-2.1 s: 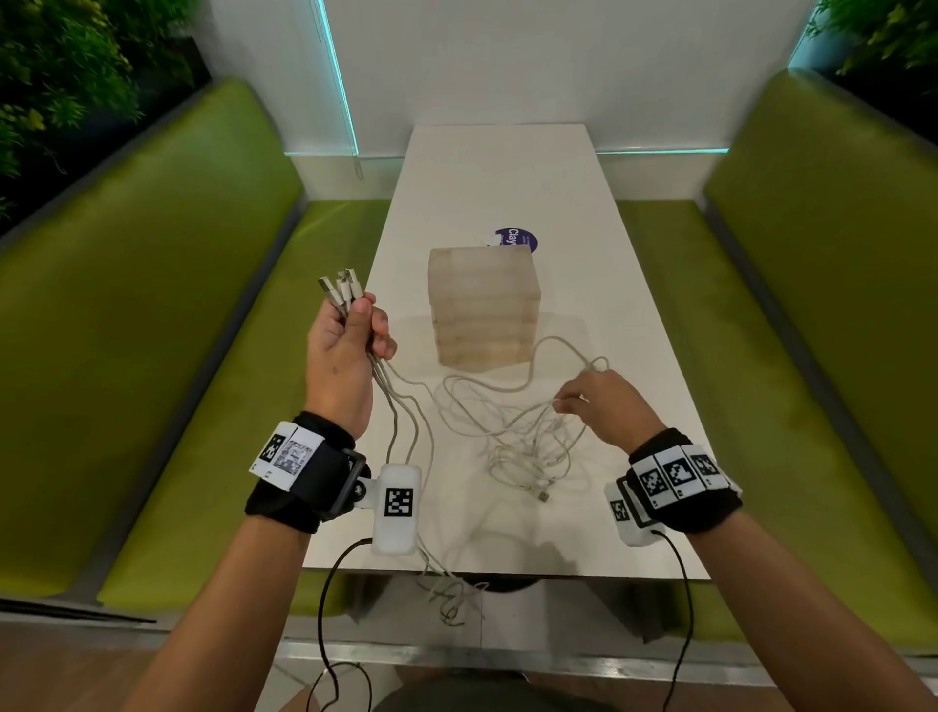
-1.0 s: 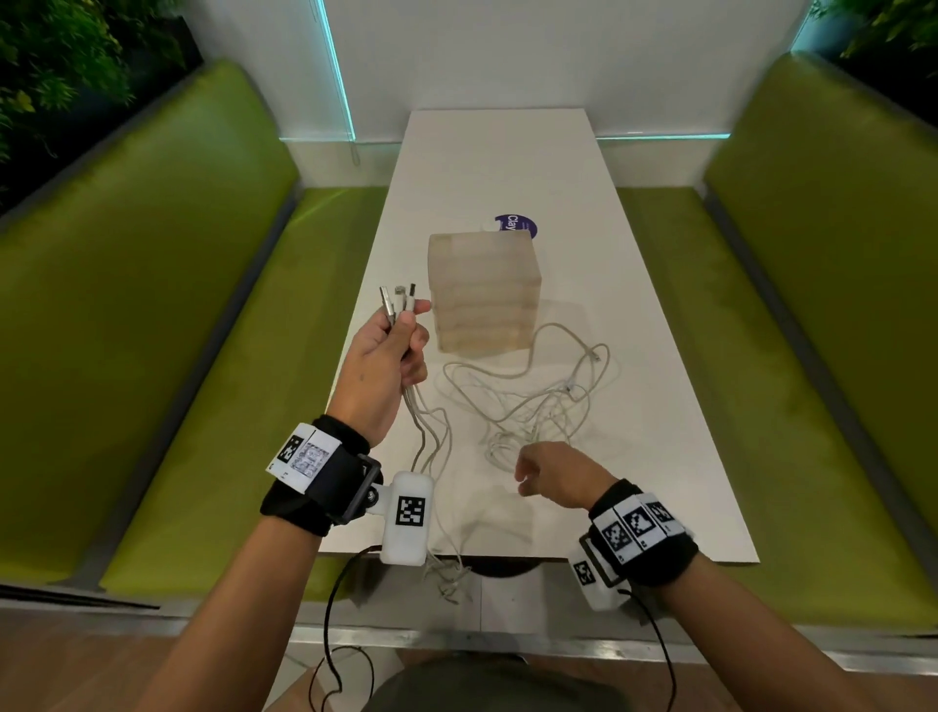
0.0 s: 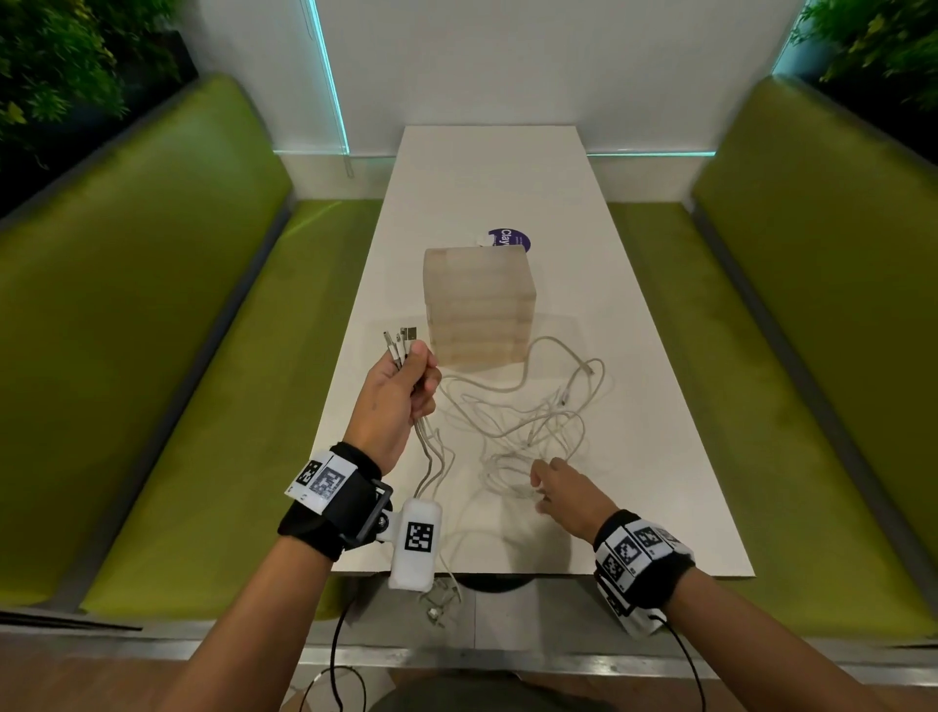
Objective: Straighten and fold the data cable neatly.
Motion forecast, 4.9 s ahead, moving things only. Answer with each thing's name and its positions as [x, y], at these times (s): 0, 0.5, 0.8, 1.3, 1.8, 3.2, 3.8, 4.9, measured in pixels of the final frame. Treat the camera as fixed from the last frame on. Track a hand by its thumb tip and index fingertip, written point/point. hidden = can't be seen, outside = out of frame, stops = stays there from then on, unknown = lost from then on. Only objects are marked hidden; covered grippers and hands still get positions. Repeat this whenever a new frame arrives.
bunch of white data cables: [431, 440] [470, 444] [475, 445] [450, 438] [399, 426] [428, 456] [440, 486] [472, 453]
left hand: [419, 342]/[431, 367] [470, 367]/[491, 385] [484, 375]/[514, 391] [440, 335]/[454, 357] [351, 290]/[373, 311] [432, 348]/[444, 377] [451, 395]/[460, 421] [477, 389]/[491, 400]
right hand: [541, 503]/[536, 485] [512, 400]/[489, 391] [510, 373]/[497, 350] [468, 464]/[443, 425] [482, 458]/[486, 433] [489, 593]/[488, 563] [549, 500]/[541, 493] [492, 382]/[496, 343]

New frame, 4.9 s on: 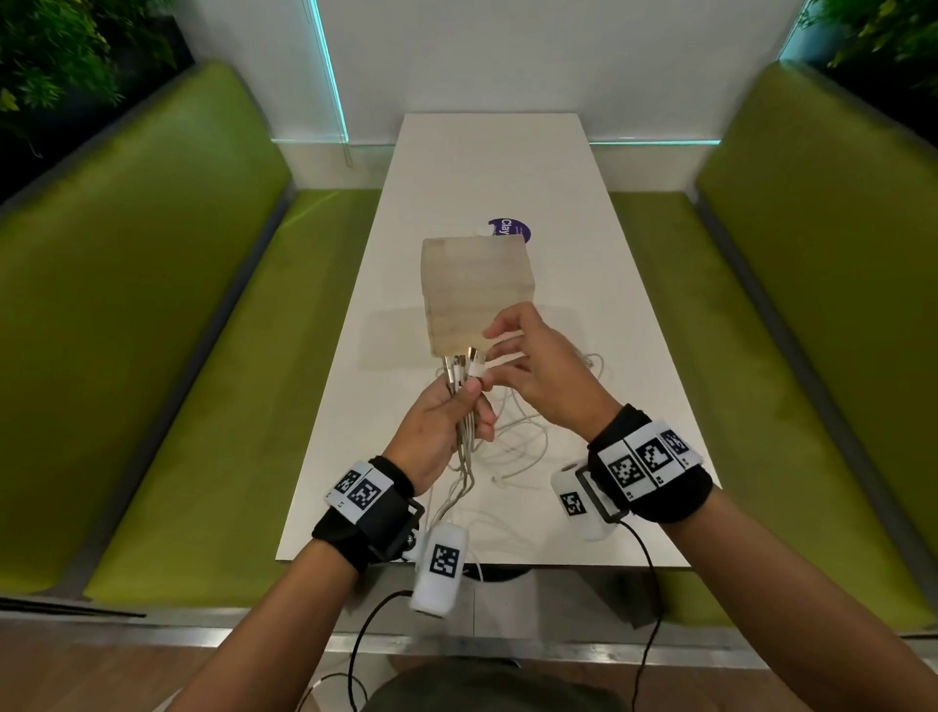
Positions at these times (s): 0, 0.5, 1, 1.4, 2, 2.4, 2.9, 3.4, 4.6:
bunch of white data cables: [467, 445] [431, 436] [382, 430] [463, 434] [401, 428] [368, 421] [448, 451] [386, 430] [435, 482]
left hand: [473, 380]/[488, 391] [403, 327]/[417, 338] [336, 315]/[356, 334] [496, 387]/[492, 392] [416, 335]/[398, 356] [350, 316]/[334, 337] [489, 382]/[481, 395] [385, 339]/[371, 353] [463, 454]/[440, 462]
right hand: [489, 373]/[492, 334] [503, 441]/[511, 445] [535, 409]/[538, 414] [504, 383]/[502, 388] [542, 382]/[547, 386] [560, 377]/[560, 388] [495, 379]/[488, 380] [510, 416]/[514, 428] [494, 489]/[476, 410]

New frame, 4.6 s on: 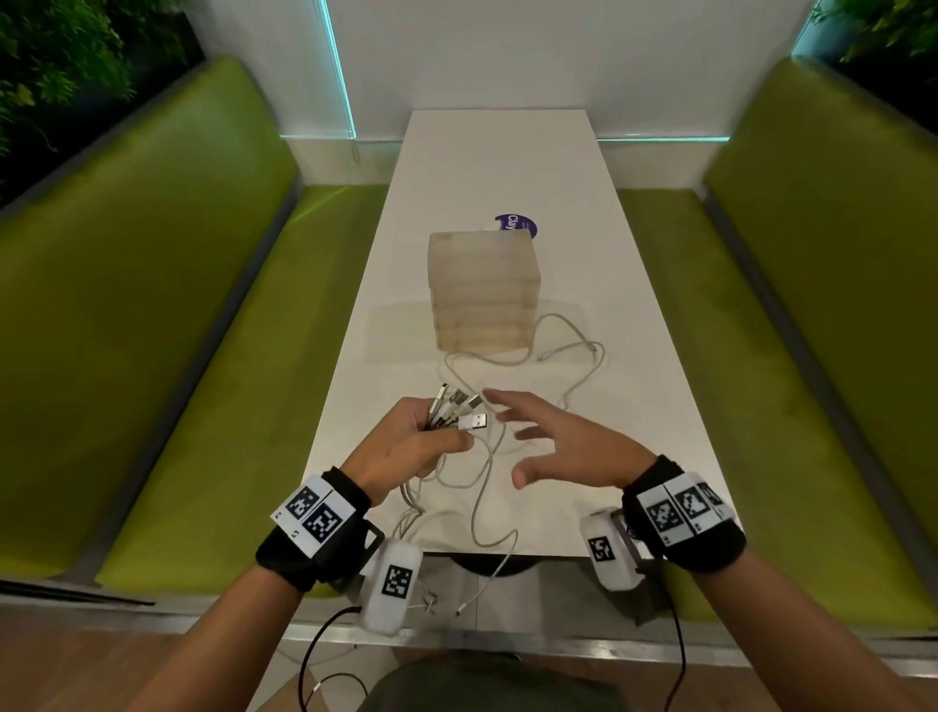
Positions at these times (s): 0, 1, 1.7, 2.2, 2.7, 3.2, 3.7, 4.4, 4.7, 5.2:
bunch of white data cables: [440, 470] [400, 447] [413, 456] [413, 455] [437, 438] [446, 433] [444, 436] [352, 409] [432, 432] [430, 433]
left hand: [467, 442]/[446, 450] [400, 341]/[344, 354] [427, 360]/[380, 380] [415, 351]/[393, 376] [425, 350]/[439, 363] [424, 349]/[444, 348] [424, 341]/[443, 345] [288, 305]/[304, 312] [426, 349]/[443, 357] [418, 340]/[416, 364]
right hand: [498, 478]/[481, 400] [533, 508]/[509, 504] [521, 449]/[518, 450] [588, 419]/[589, 402] [490, 377]/[494, 372] [461, 387]/[465, 395] [448, 393]/[452, 396] [566, 397]/[558, 421] [507, 370]/[489, 390] [504, 374]/[502, 404]

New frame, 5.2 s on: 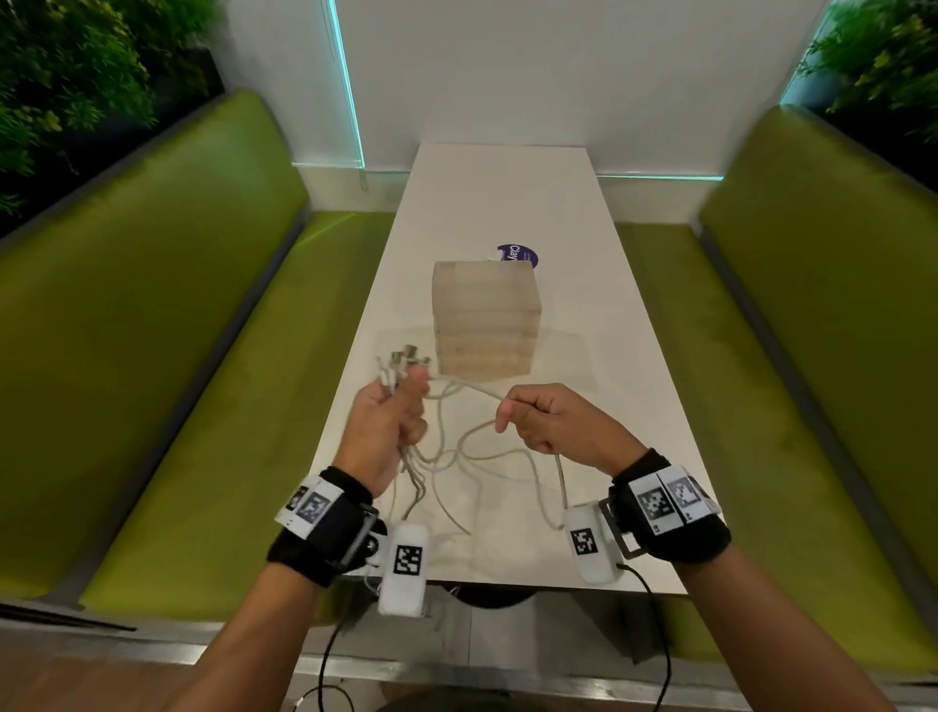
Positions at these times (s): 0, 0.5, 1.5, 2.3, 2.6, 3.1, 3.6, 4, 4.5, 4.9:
bunch of white data cables: [432, 458] [404, 457] [430, 475] [441, 512] [424, 515] [433, 497] [457, 469] [476, 484] [470, 494] [472, 491]
left hand: [424, 367]/[421, 390] [419, 374]/[417, 396] [460, 407]/[436, 432] [463, 485]/[430, 492] [448, 439]/[418, 456] [453, 393]/[448, 415] [493, 358]/[487, 383] [504, 366]/[519, 388] [446, 353]/[522, 384] [448, 365]/[496, 371]
right hand: [505, 402]/[503, 431] [519, 415]/[511, 439] [470, 539]/[468, 541] [553, 498]/[501, 457] [548, 526]/[506, 531] [475, 535]/[462, 443] [431, 478]/[452, 510] [446, 508]/[448, 502] [476, 421]/[463, 378] [474, 411]/[474, 407]

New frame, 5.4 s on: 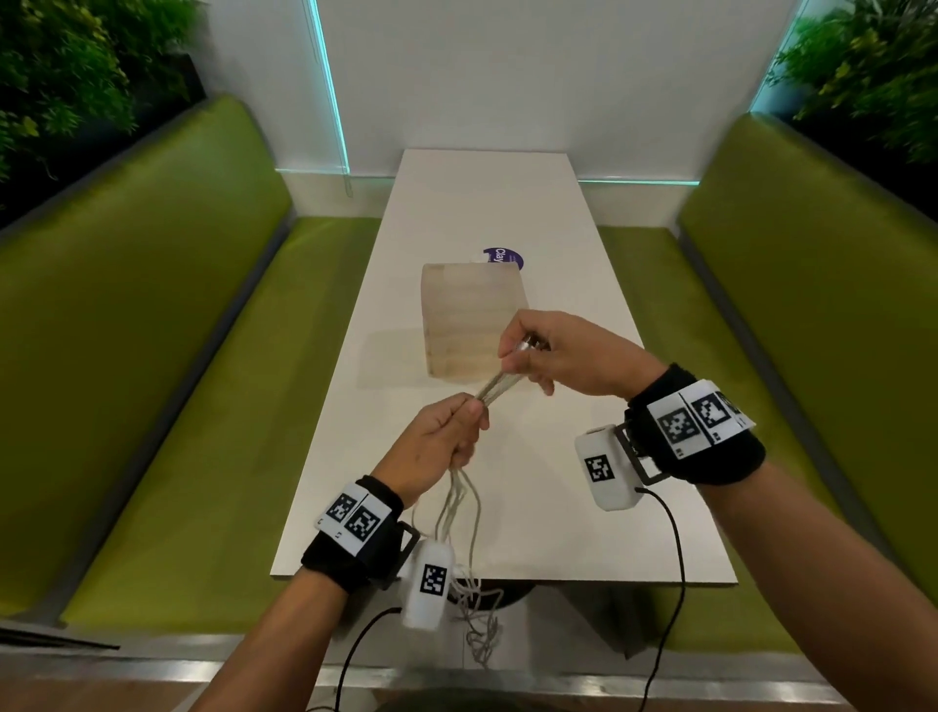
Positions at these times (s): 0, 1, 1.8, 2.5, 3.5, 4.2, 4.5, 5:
bunch of white data cables: [462, 477] [460, 439] [483, 482] [513, 424] [514, 435] [497, 476] [481, 517] [503, 436]
left hand: [479, 400]/[484, 433] [465, 374]/[485, 379] [470, 360]/[481, 380] [512, 421]/[522, 383] [499, 437]/[494, 475] [490, 400]/[529, 465] [538, 477]/[523, 475] [515, 457]/[515, 464]
right hand: [503, 363]/[504, 358] [484, 388]/[478, 390] [460, 438]/[463, 480] [505, 379]/[497, 410] [517, 390]/[512, 410] [538, 451]/[524, 451] [532, 478]/[514, 470] [525, 419]/[544, 403]

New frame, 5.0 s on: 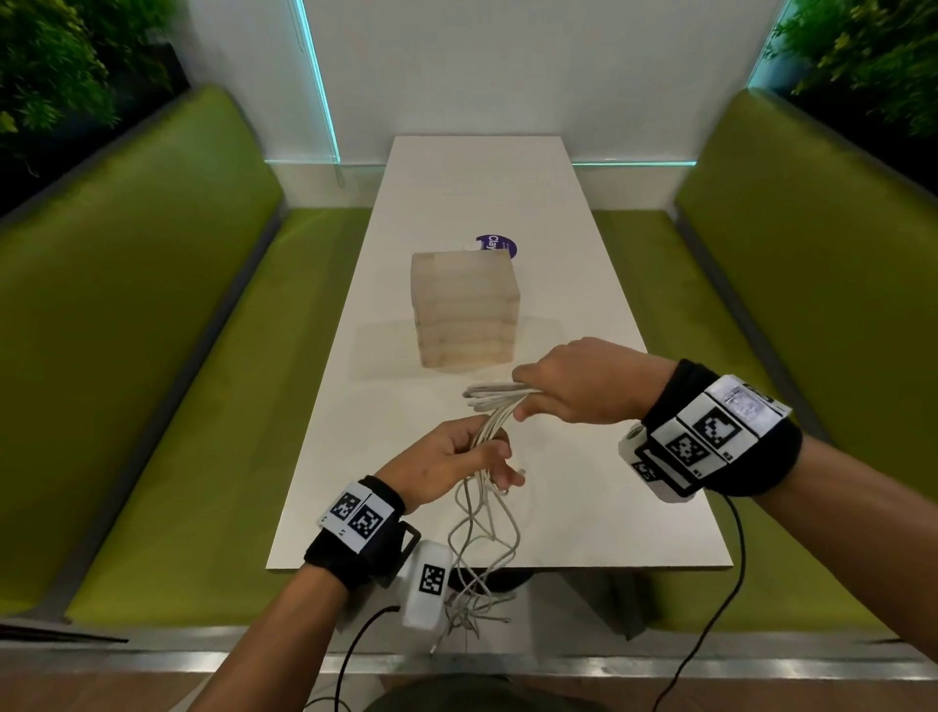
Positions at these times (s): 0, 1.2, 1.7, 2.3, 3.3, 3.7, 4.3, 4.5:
bunch of white data cables: [491, 426] [491, 395] [481, 399] [467, 420] [492, 404] [525, 335] [530, 337] [531, 342]
left hand: [504, 447]/[504, 454] [497, 403]/[509, 431] [450, 353]/[475, 366] [488, 376]/[460, 383] [491, 389]/[478, 357] [513, 423]/[515, 464] [503, 431]/[499, 472] [502, 446]/[496, 483]
right hand: [512, 408]/[532, 392] [511, 389]/[525, 377] [463, 423]/[470, 410] [451, 436]/[447, 423] [468, 395]/[465, 430] [494, 330]/[503, 364] [495, 340]/[500, 367] [503, 366]/[525, 385]

